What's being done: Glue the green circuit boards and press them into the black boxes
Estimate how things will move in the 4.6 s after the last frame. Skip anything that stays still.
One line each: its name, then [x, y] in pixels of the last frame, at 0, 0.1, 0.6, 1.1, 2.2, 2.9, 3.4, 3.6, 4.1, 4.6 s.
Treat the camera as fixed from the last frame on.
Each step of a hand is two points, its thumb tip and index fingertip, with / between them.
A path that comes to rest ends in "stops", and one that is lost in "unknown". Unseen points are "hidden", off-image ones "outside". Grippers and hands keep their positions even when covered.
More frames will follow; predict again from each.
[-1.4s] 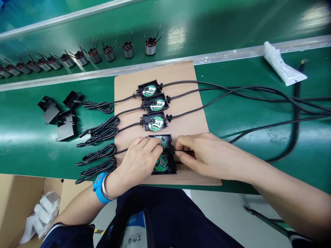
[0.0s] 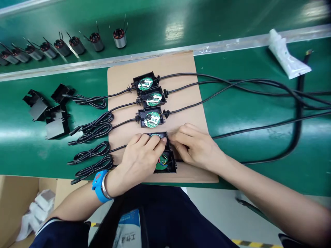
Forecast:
left hand: [154, 149]/[165, 140] [149, 151]/[163, 141] [141, 143]/[142, 145] [140, 143]/[142, 144] [131, 123]/[131, 128] [131, 127]/[132, 128] [137, 120]/[133, 132] [135, 122]/[129, 130] [132, 135]/[143, 121] [144, 132]/[148, 132]
right hand: [175, 140]/[170, 143] [175, 141]/[170, 142] [143, 155]/[147, 144] [145, 159]/[147, 146] [178, 120]/[164, 125] [155, 127]/[152, 123] [156, 131]/[152, 129] [156, 130]/[153, 130] [156, 132]/[156, 132] [169, 132]/[167, 129]

